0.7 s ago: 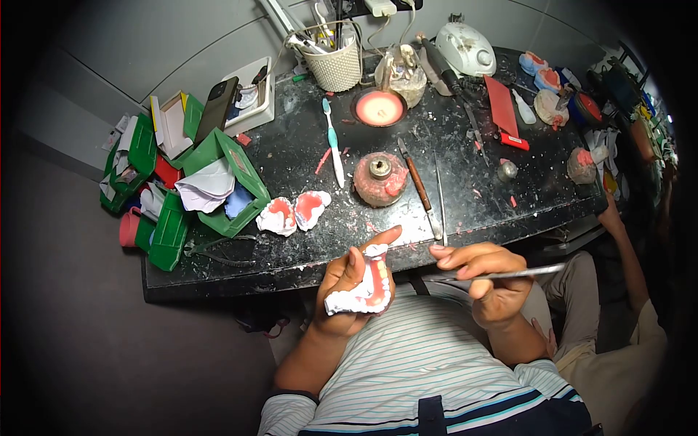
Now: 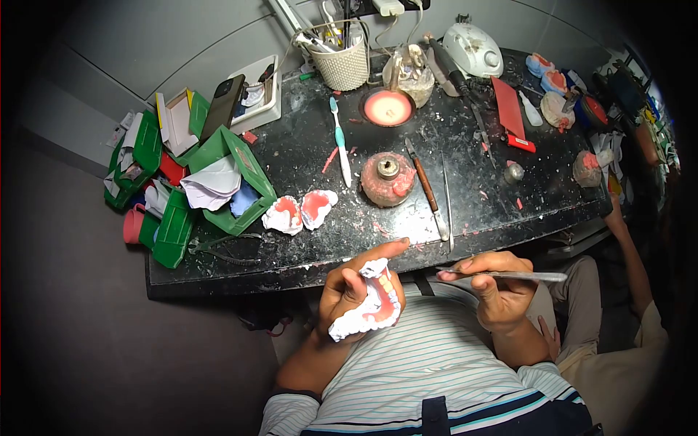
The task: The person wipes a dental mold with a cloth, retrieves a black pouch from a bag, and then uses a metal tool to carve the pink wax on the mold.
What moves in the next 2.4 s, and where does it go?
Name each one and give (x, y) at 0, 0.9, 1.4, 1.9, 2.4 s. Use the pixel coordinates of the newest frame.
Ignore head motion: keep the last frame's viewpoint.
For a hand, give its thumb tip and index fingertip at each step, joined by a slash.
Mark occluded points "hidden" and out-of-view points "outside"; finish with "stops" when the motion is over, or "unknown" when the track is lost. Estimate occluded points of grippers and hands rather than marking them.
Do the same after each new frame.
white dental mold with pink wax and teeth: (372, 305) (392, 281) (391, 281) (400, 288) (401, 282)
flat metal carving tool: (508, 276) (458, 319) (461, 315) (466, 313) (465, 304)
left hand: (341, 277)/(402, 240) (393, 274)/(374, 268) (393, 271)/(375, 266) (399, 274)/(384, 267) (394, 273)/(378, 270)
right hand: (473, 281)/(464, 270) (424, 293)/(421, 277) (430, 288)/(427, 274) (427, 297)/(429, 278) (429, 296)/(430, 257)

